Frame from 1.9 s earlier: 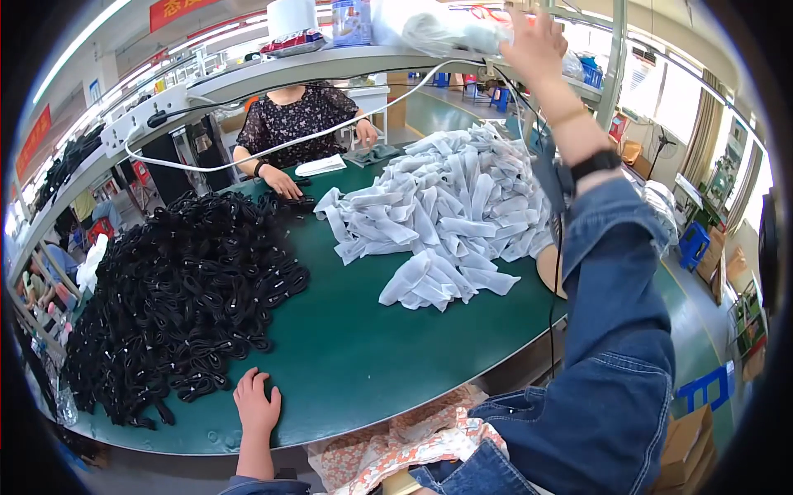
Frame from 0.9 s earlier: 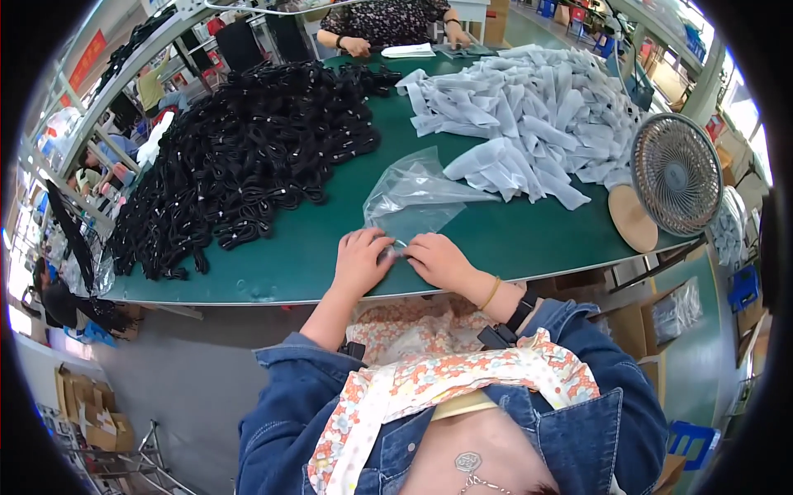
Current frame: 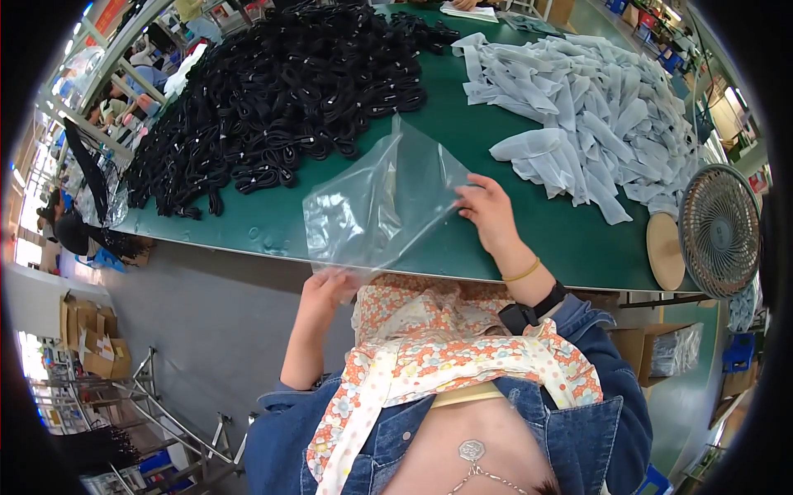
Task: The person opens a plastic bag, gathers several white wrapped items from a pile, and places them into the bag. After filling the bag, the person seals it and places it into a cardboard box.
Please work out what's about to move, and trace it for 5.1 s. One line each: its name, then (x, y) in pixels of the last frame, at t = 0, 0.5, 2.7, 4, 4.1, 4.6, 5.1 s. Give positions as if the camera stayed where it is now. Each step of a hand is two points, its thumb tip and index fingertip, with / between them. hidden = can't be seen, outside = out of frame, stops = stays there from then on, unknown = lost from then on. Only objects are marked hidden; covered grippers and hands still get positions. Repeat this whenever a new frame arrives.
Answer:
clear plastic bag: (378, 202) (367, 215) (515, 181) (346, 141) stops
left hand: (333, 271)/(342, 270) (296, 267)/(302, 270) (489, 273)/(489, 278) (301, 239)/(291, 215) (300, 239)/(289, 217) (301, 242)/(290, 221) (311, 222)/(309, 210)
right hand: (464, 191)/(463, 182) (442, 174)/(456, 146) (554, 112)/(529, 103) (492, 138)/(486, 135) (474, 67)/(479, 56) (466, 99)/(472, 85) (501, 187)/(491, 175)

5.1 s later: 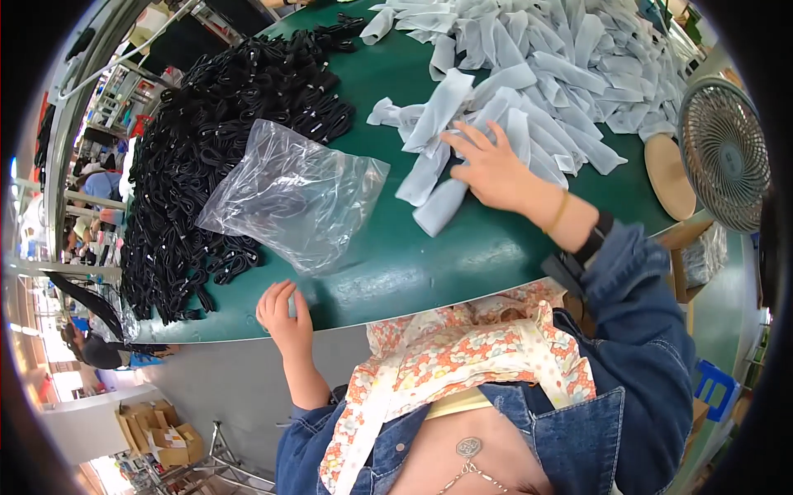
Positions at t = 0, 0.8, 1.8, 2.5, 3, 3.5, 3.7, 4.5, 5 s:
bunch of white wrapped items: (424, 173) (398, 234) (408, 235) (414, 233) (421, 234) (423, 240) (422, 239) (423, 232) (422, 239)
white wrapped item: (442, 204) (471, 263) (435, 216) (425, 226) (428, 230) hidden hidden hidden hidden
white wrapped item: (439, 110) (422, 141) (422, 141) (422, 141) (422, 141) (444, 150) (452, 203) (433, 222) hidden
white wrapped item: hidden (485, 116) (485, 116) (485, 116) (485, 116) (485, 116) (485, 116) (501, 103) (446, 197)
left hand: (297, 292)/(290, 282) (395, 257)/(380, 237) (418, 251)/(388, 234) (423, 252)/(414, 225) (426, 249)/(433, 223) (419, 254)/(427, 224) (420, 255)/(429, 223) (444, 255)/(445, 225) (443, 256)/(448, 224)
right hand: (474, 179)/(458, 171) (485, 242)/(463, 230) (456, 231)/(452, 192) (439, 257)/(425, 218) (444, 256)/(435, 238) (443, 174)/(444, 150) (463, 219)/(467, 185) (476, 127)/(485, 110) (460, 233)/(459, 200)

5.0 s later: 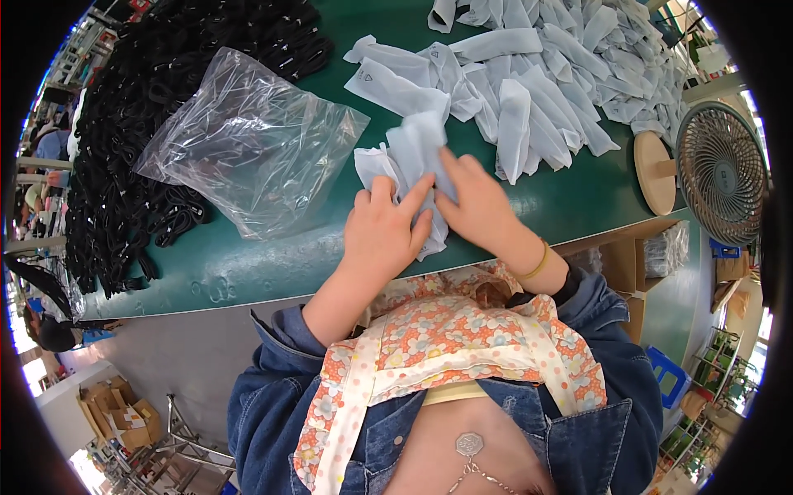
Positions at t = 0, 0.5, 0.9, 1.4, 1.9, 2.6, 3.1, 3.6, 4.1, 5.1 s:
clear plastic bag: (253, 144) (253, 144) (253, 144) (253, 144) (253, 144) (317, 179) (326, 180) (314, 178) stops
bunch of white wrapped items: (399, 196) (413, 184) (406, 182) (392, 183) (401, 199) (347, 181) (325, 113) (305, 110) (313, 125) (313, 125)
white wrapped item: (430, 151) (433, 173) hidden hidden hidden hidden hidden hidden hidden hidden
white wrapped item: (513, 129) (512, 124) (480, 162) (416, 166) hidden hidden hidden hidden hidden hidden
left hand: (421, 217)/(432, 181) (416, 217)/(434, 181) (413, 213)/(430, 177) (372, 214)/(378, 207) (283, 202)/(277, 186) (403, 234)/(410, 197) (358, 282)/(350, 276) (354, 297)/(352, 297) (280, 315)/(273, 304) (455, 188)/(431, 156)
right hand: (441, 192)/(443, 156) (507, 123)/(524, 113) (468, 163)/(482, 147) (407, 218)/(421, 144) (436, 239)/(416, 167) (379, 227)/(374, 157) (337, 163)/(350, 97) (305, 134)/(317, 82) (368, 96)/(357, 70) (479, 194)/(488, 157)

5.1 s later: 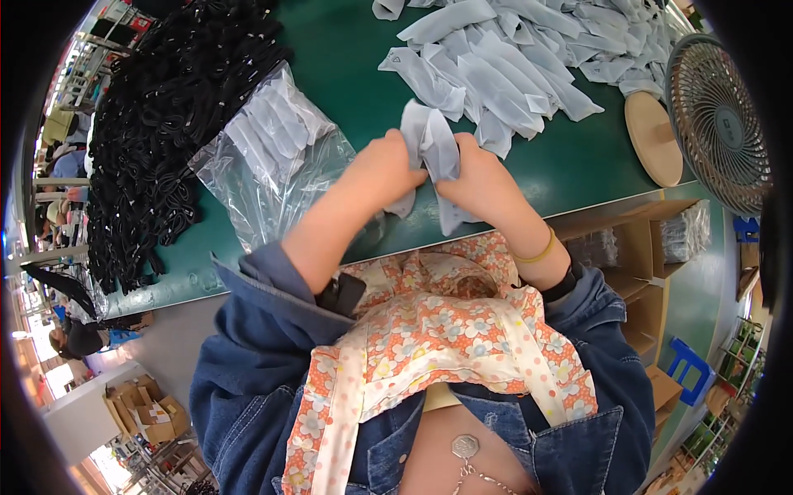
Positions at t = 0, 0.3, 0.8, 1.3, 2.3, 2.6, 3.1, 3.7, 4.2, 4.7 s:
clear plastic bag: (279, 167) (279, 167) (279, 167) (279, 167) (279, 167) (279, 167) (279, 167) (279, 167) (279, 167) (269, 198)
bunch of white wrapped items: (430, 155) (397, 157) (384, 153) (378, 155) (388, 153) (387, 155) (387, 158) (417, 190) (422, 160) (302, 216)
white wrapped item: (424, 82) (424, 82) (423, 87) (425, 152) hidden hidden hidden hidden hidden hidden
white wrapped item: hidden hidden hidden (444, 82) (404, 140) hidden hidden hidden hidden hidden
white wrapped item: hidden hidden hidden hidden (491, 97) (485, 94) (413, 127) hidden hidden hidden
left hand: (418, 175)/(395, 146) (412, 194)/(378, 144) (404, 193)/(364, 140) (403, 199)/(390, 150) (405, 203)/(415, 156) (406, 204)/(412, 157) (377, 187)/(362, 148) (408, 197)/(422, 137) (339, 262)/(316, 224) (294, 251)/(286, 245)
right hand: (444, 179)/(453, 140) (415, 185)/(403, 153) (454, 105)/(454, 95) (430, 160)/(451, 148) (433, 169)/(436, 163) (506, 114)/(510, 96) (422, 151)/(425, 116) (454, 218)/(426, 157) (467, 196)/(441, 145) (354, 251)/(322, 192)

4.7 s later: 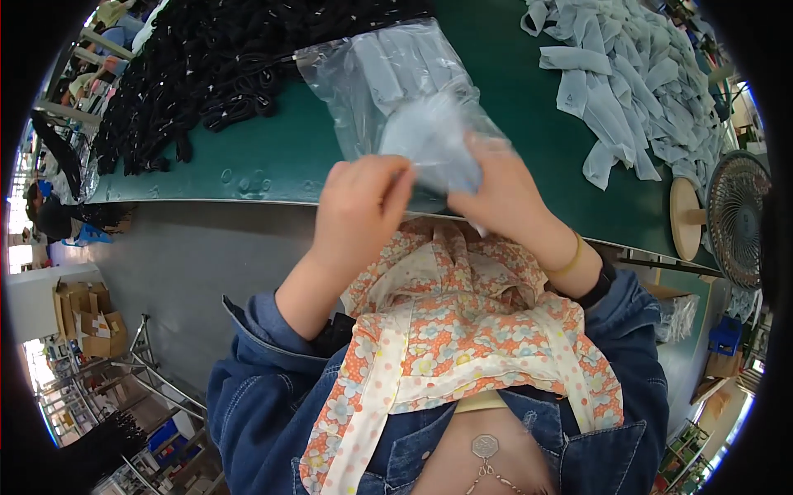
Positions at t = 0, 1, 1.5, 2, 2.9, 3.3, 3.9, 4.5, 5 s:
clear plastic bag: (403, 111) (402, 122) (418, 94) stops
bunch of white wrapped items: (430, 146) (364, 78) (368, 60) stops
bunch of white wrapped items: (572, 93) (572, 93) (572, 93) (551, 130) (535, 136) (531, 142) (526, 150) (530, 141) (527, 135)
white wrapped item: hidden hidden hidden (569, 141) (543, 159) (574, 144) (566, 130) (560, 177) (524, 154)
left hand: (407, 177)/(404, 165) (386, 237)/(373, 242) (329, 236)/(331, 215) (533, 145)/(510, 130) (529, 162)/(503, 142) (522, 162)/(503, 140) (521, 163)/(503, 143) (521, 163)/(503, 142) (533, 166)/(518, 127)
right hand: (449, 210)/(445, 139) (357, 125)/(352, 75) (587, 79)/(603, 66) (550, 174)/(558, 133) (539, 158)/(562, 121) (571, 138)/(590, 118) (586, 154)/(593, 137) (549, 152)/(559, 130) (529, 144)/(530, 133)

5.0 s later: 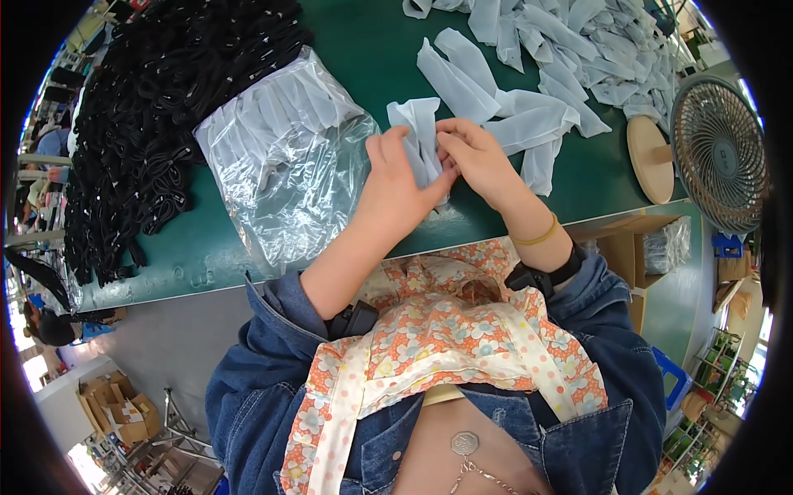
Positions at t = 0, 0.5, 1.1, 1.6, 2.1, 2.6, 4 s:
bunch of white wrapped items: (419, 146) (422, 142) (421, 141) (428, 140) (431, 139) (432, 147) (466, 171)
white wrapped item: (454, 82) (444, 89) (468, 157) (457, 164) hidden hidden hidden
white wrapped item: (468, 61) (468, 61) (468, 61) (470, 69) (458, 126) (460, 140) hidden
left hand: (439, 173)/(411, 137) (441, 179)/(418, 139) (439, 181)/(414, 140) (441, 183)/(446, 145) (442, 180)/(449, 142) (438, 180)/(453, 147) (442, 192)/(460, 125)
right hand: (431, 149)/(435, 131) (479, 116)/(484, 103) (463, 151)/(469, 134) (479, 70)/(491, 61) (465, 146)/(475, 139) (525, 141)/(513, 116) (479, 197)/(462, 134)

